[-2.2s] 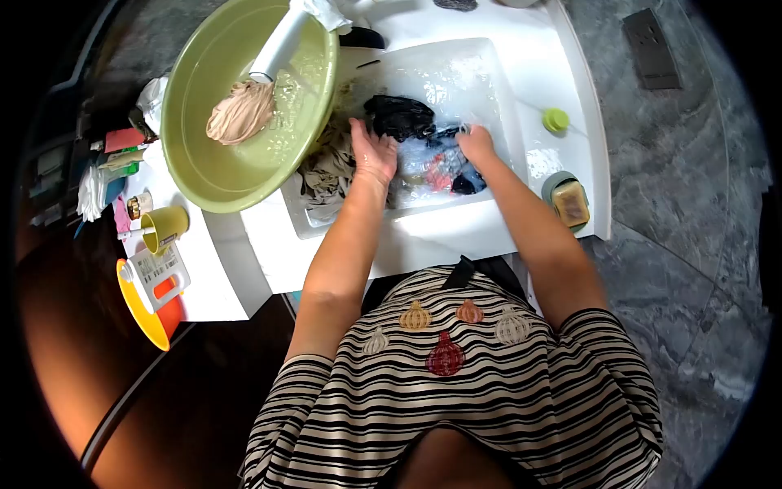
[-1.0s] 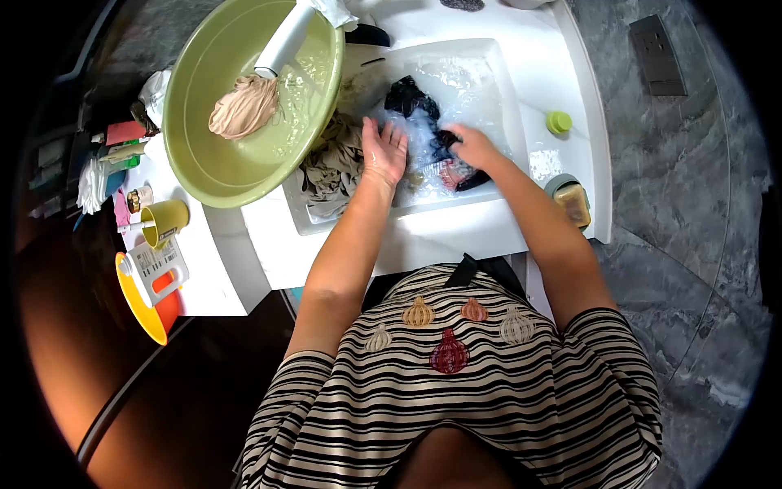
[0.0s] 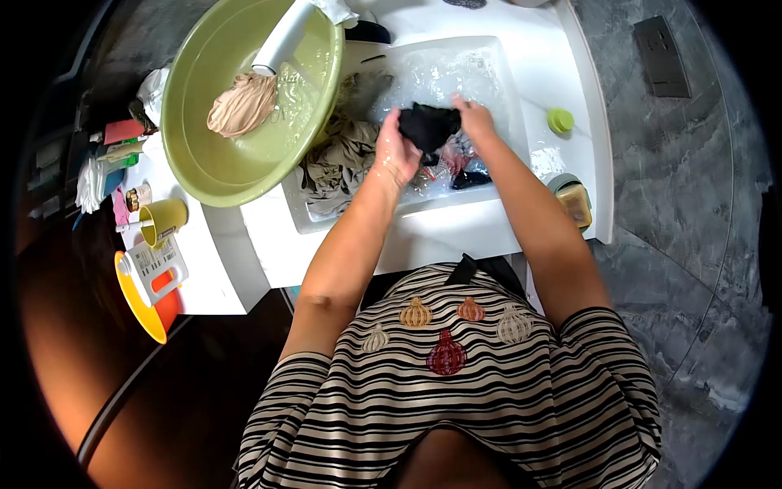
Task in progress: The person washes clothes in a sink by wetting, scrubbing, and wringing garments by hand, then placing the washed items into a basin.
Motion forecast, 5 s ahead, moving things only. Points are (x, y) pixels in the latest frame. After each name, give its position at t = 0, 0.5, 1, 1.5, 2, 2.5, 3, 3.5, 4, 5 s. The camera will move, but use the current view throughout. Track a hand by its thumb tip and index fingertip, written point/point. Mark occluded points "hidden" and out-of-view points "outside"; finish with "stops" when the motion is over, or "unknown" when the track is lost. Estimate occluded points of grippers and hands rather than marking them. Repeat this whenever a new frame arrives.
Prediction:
black garment with red and gray pattern: (434, 134) (421, 134) (414, 139) (422, 132) (417, 151) (435, 146) (428, 140) (413, 161) (436, 161) (437, 116)
left hand: (391, 107)/(421, 108) (367, 108)/(388, 113) (413, 119)/(430, 123) (355, 108)/(374, 111) (380, 102)/(416, 113) (396, 117)/(429, 120) (364, 115)/(387, 120) (410, 123)/(437, 126) (412, 151)/(440, 149) (458, 159)/(445, 144)
right hand: (451, 101)/(456, 108) (438, 141)/(435, 131) (408, 136)/(417, 131) (456, 142)/(452, 116) (388, 196)/(392, 189) (446, 110)/(449, 114) (456, 126)/(457, 119) (401, 137)/(411, 136) (444, 114)/(426, 140) (456, 146)/(461, 107)

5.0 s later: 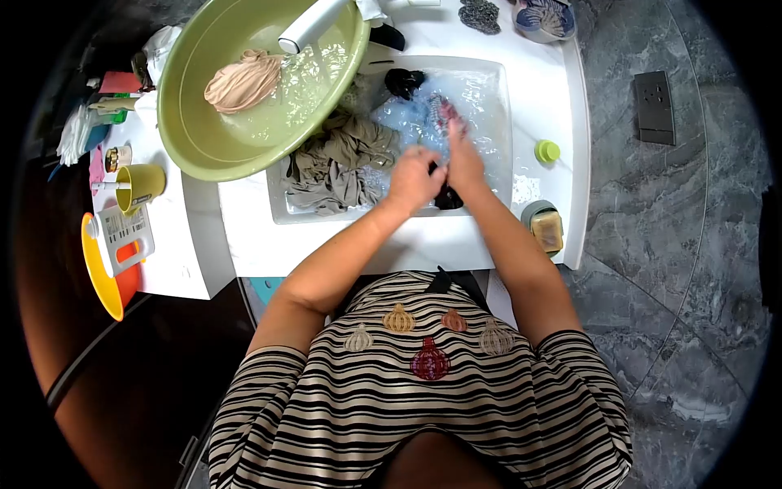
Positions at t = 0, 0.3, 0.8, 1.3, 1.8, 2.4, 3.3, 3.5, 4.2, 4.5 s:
black garment with red and gray pattern: (433, 128) (427, 134) (422, 142) (416, 132) (415, 134) (434, 143) (421, 143) (423, 157) (427, 138) (420, 146)
left hand: (447, 172)/(436, 157) (398, 108)/(415, 117) (413, 116)/(427, 127) (401, 118)/(397, 119) (386, 96)/(416, 114) (405, 108)/(423, 108) (398, 115)/(423, 125) (413, 122)/(433, 131) (373, 103)/(390, 121) (401, 113)/(423, 124)
right hand: (444, 160)/(456, 124) (444, 149)/(443, 132) (408, 145)/(415, 142) (454, 151)/(459, 138) (405, 162)/(403, 149) (455, 108)/(461, 118) (380, 174)/(392, 171) (425, 125)/(431, 129) (446, 139)/(446, 131) (380, 179)/(389, 177)

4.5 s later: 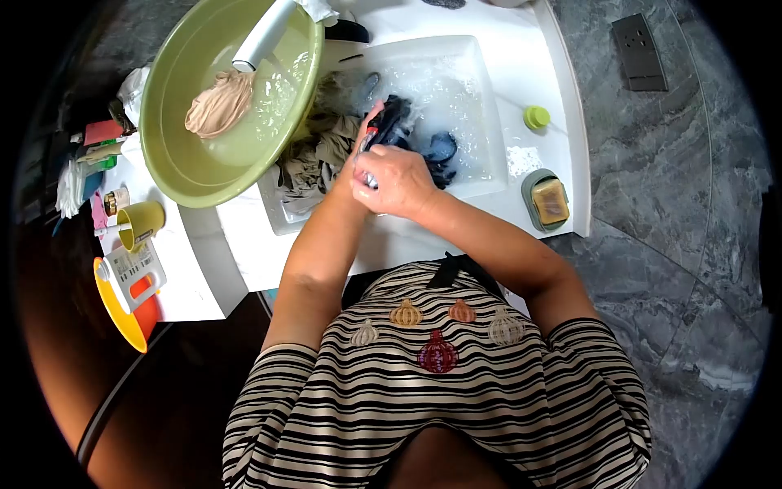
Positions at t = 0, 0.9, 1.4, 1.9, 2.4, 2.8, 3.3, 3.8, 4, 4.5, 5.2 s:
black garment with red and gray pattern: (400, 134) (408, 124) (398, 123) (413, 119) (399, 125) (397, 120) (413, 120) (423, 121) (436, 94) (424, 111) (413, 125)
left hand: (377, 105)/(401, 111) (343, 102)/(373, 111) (377, 110)/(400, 113) (348, 103)/(366, 115) (359, 96)/(394, 108) (390, 111)/(415, 117) (373, 108)/(380, 116) (369, 126)/(372, 124) (374, 128)/(379, 126) (372, 137)/(381, 136) (376, 104)/(421, 115)
right hand: (362, 175)/(371, 171) (444, 117)/(437, 116) (366, 145)/(379, 145) (449, 121)/(453, 99) (404, 159)/(402, 157) (377, 140)/(393, 141) (450, 122)/(454, 100) (423, 118)/(423, 97) (436, 103)/(405, 52) (437, 129)/(420, 102) (421, 178)/(407, 173)

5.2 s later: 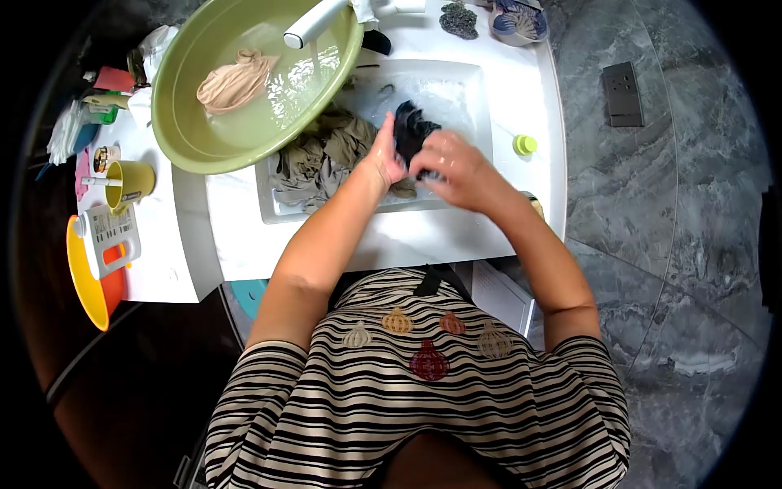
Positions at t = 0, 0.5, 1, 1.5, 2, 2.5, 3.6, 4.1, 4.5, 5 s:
black garment with red and gray pattern: (414, 137) (432, 147) (423, 152) (438, 148) (429, 157) (264, 90) (234, 90) stops
olive green garment: (330, 149) (330, 149) (330, 149) (330, 149) (330, 149) (330, 149) (387, 142) (439, 135) (431, 137) (424, 141)
left hand: (388, 111)/(426, 128) (412, 129)/(435, 134) (383, 123)/(421, 140) (431, 147)/(436, 143) (446, 202)/(449, 201) (284, 132)/(279, 129) (353, 172)/(341, 139) (411, 199)/(409, 180) (376, 180)/(378, 158) (394, 144)/(397, 121)
right hand: (429, 177)/(421, 168) (460, 124)/(447, 117) (428, 136)/(436, 124) (443, 114)/(429, 125) (398, 130)/(408, 151) (404, 131)/(396, 144) (451, 143)/(445, 134) (492, 110)/(485, 97) (473, 135)/(481, 125) (407, 155)/(409, 141)

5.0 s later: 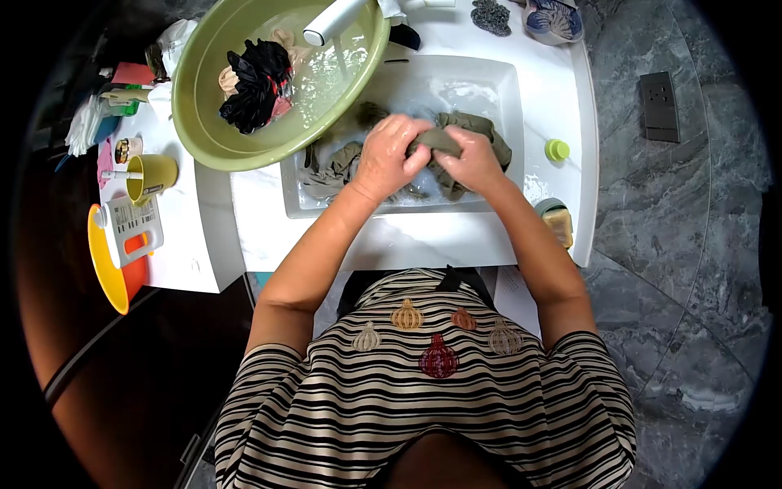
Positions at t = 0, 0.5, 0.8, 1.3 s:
olive green garment: (453, 144) (477, 158) (470, 173) (466, 152)
left hand: (422, 147)/(425, 124) (417, 149)/(417, 132) (423, 139)/(429, 127) (418, 105)/(416, 96)
right hand: (435, 158)/(437, 143) (517, 153)/(510, 129) (498, 177)/(492, 159) (455, 144)/(457, 113)

